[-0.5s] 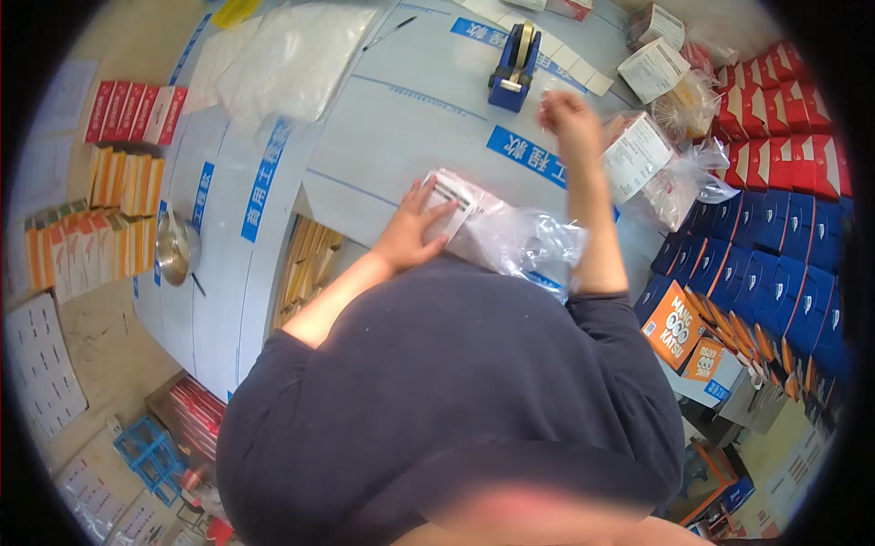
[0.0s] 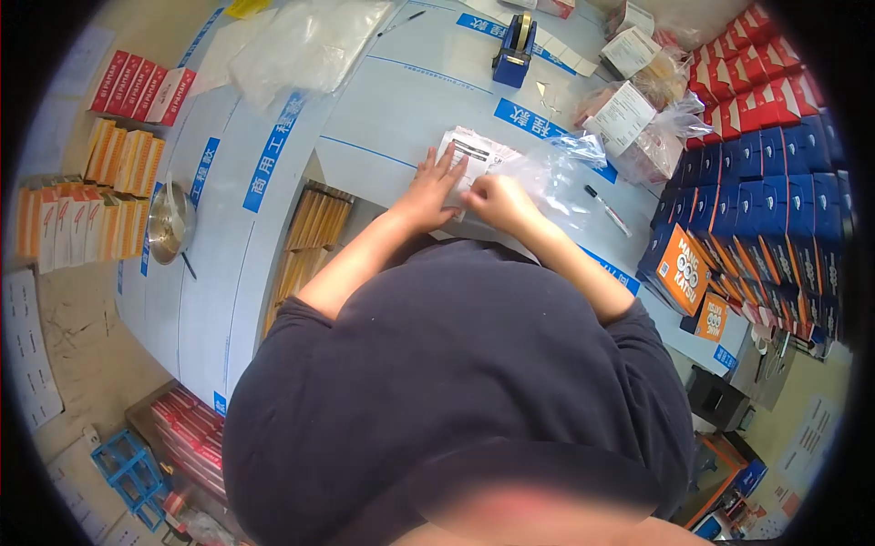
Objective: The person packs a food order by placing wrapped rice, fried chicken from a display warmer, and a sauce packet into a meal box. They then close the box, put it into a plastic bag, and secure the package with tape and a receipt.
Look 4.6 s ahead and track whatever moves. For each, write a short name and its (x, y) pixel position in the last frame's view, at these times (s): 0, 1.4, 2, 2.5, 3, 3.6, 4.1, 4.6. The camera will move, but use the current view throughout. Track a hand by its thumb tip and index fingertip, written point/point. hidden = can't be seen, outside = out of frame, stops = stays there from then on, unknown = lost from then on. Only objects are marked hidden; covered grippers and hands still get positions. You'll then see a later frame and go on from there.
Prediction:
meal box in clear plastic bag with receipt: (509, 175) (610, 195) (609, 183) (609, 183) hidden hidden hidden hidden
white marker pen with black cap: (607, 210) (595, 265) (459, 159) (518, 116) hidden hidden hidden hidden
left hand: (459, 209)/(470, 161) (593, 177)/(613, 161) (391, 183)/(402, 157) (431, 26)/outside outside outside (710, 539)/outside (712, 543)/outside
right hand: (465, 200)/(479, 200) (560, 267)/(564, 257) (416, 192)/(419, 177) (546, 154)/(551, 134) unknown

